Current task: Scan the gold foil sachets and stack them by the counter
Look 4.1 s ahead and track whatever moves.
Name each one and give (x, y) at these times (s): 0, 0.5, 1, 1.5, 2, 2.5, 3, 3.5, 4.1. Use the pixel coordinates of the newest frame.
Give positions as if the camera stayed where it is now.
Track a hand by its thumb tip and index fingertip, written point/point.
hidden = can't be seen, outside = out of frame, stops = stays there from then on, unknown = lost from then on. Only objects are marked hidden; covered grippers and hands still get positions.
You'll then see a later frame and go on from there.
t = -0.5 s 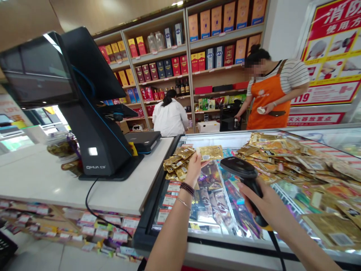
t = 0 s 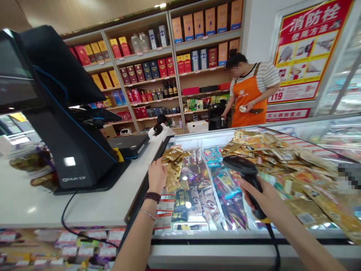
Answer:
black handheld barcode scanner: (248, 178) (327, 174) outside (345, 187) (294, 179) (234, 175) (221, 179) (221, 180) (229, 178)
gold foil sachet: hidden hidden hidden (224, 159) (213, 162) (199, 163) (198, 163) (198, 163) (177, 153)
left hand: (163, 165)/(163, 158) (207, 160)/(206, 151) (248, 178)/(248, 171) (221, 160)/(220, 160) (209, 165)/(207, 163) (194, 164)/(193, 163) (192, 164)/(191, 162) (192, 165)/(191, 163) (171, 155)/(170, 150)
right hand: (238, 179)/(246, 190) (307, 170)/(312, 180) (337, 179)/(347, 191) (324, 179)/(332, 192) (278, 174)/(284, 182) (225, 177)/(232, 186) (214, 182)/(221, 190) (214, 181)/(220, 190) (220, 179)/(229, 192)

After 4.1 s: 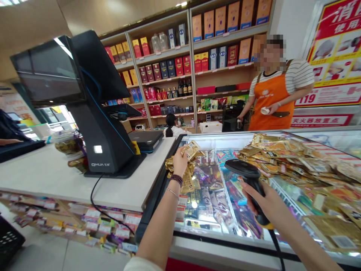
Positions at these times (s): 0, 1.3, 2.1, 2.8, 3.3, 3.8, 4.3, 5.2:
black handheld barcode scanner: (250, 181) outside outside outside (290, 185) (269, 183) (268, 184) (281, 185)
gold foil sachet: hidden hidden (279, 176) (262, 166) (234, 160) (228, 158) (228, 159) (189, 152)
left hand: (186, 152)/(185, 147) (285, 177)/(283, 165) (292, 197)/(283, 182) (256, 166)/(258, 173) (226, 162)/(223, 167) (220, 161)/(218, 165) (219, 161)/(218, 165) (182, 155)/(186, 151)
right hand: (240, 181)/(248, 195) outside (360, 200)/outside (343, 197)/(352, 210) (276, 181)/(284, 195) (259, 183)/(265, 192) (258, 184)/(265, 195) (269, 184)/(277, 200)

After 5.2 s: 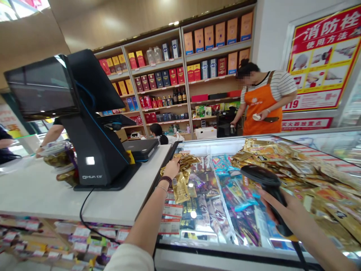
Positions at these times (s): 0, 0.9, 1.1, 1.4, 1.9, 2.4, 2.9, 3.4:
black handheld barcode scanner: (270, 190) outside outside outside (323, 203) (258, 190) (249, 191) (249, 191)
gold foil sachet: hidden hidden hidden (252, 176) (239, 171) (225, 165) stops
left hand: (177, 163)/(181, 158) (269, 177)/(265, 167) unknown
right hand: (258, 188)/(267, 205) outside outside (351, 203)/(360, 217) (304, 196)/(313, 210) (249, 193)/(257, 202) (241, 197)/(247, 200) (242, 197)/(250, 204)

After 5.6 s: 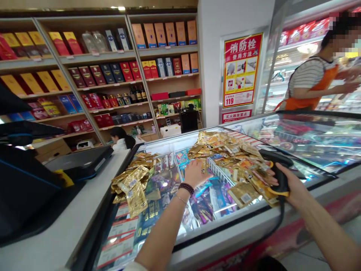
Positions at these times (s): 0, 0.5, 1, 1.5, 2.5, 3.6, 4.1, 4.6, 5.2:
black handheld barcode scanner: hidden (274, 169) (270, 170) (213, 172) (192, 173) hidden (215, 167) (235, 169) (260, 170)
gold foil sachet: (200, 164) (200, 165) (186, 168) (176, 166) (170, 162) (139, 162) (139, 162) hidden hidden
gold foil sachet: hidden hidden (197, 171) (197, 171) (197, 171) (197, 171) (197, 171) (197, 171) (207, 171)
left hand: (210, 173)/(203, 162) (198, 171)/(202, 167) (185, 170)/(183, 168) (172, 167)/(170, 167) (166, 163)/(166, 162) (137, 160)/(132, 156) (137, 162)/(134, 160) (193, 166)/(189, 158) (198, 176)/(201, 174)

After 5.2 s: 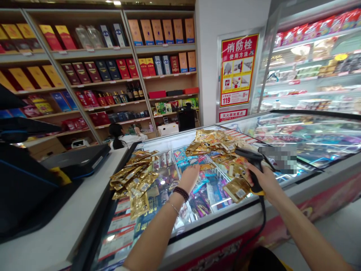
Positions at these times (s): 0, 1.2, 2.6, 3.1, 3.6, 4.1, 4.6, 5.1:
black handheld barcode scanner: (254, 165) (202, 169) (210, 168) (232, 158) (263, 161) (257, 164) (250, 163) (216, 162)
gold foil sachet: (204, 167) (181, 156) (134, 167) (134, 170) (136, 173) hidden hidden hidden
gold foil sachet: hidden hidden hidden hidden hidden (220, 159) (199, 157) (176, 155)
left hand: (196, 172)/(199, 170) (175, 161)/(176, 156) (137, 173)/(145, 162) (138, 177)/(137, 169) (209, 163)/(209, 156) (216, 167)/(215, 163) unknown
right hand: (244, 162)/(249, 171) (195, 173)/(202, 179) (201, 170)/(207, 179) (222, 160)/(226, 163) (254, 157)/(256, 161) (249, 159)/(251, 164) (240, 160)/(244, 165) (209, 163)/(214, 171)

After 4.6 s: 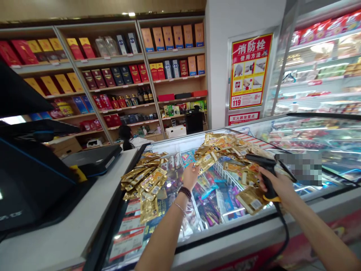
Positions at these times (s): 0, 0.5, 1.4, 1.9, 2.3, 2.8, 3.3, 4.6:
black handheld barcode scanner: (267, 172) (230, 168) (198, 178) (197, 179) (211, 176) (253, 166) (278, 172) (251, 171)
gold foil sachet: (210, 162) (186, 158) (175, 164) (174, 165) (129, 175) (142, 169) (140, 173) (140, 173)
right hand: (256, 168)/(260, 173) (221, 169)/(227, 178) (191, 183)/(197, 188) (191, 185)/(198, 189) (204, 181)/(213, 190) (241, 166)/(244, 173) (270, 166)/(273, 172) (246, 168)/(245, 170)

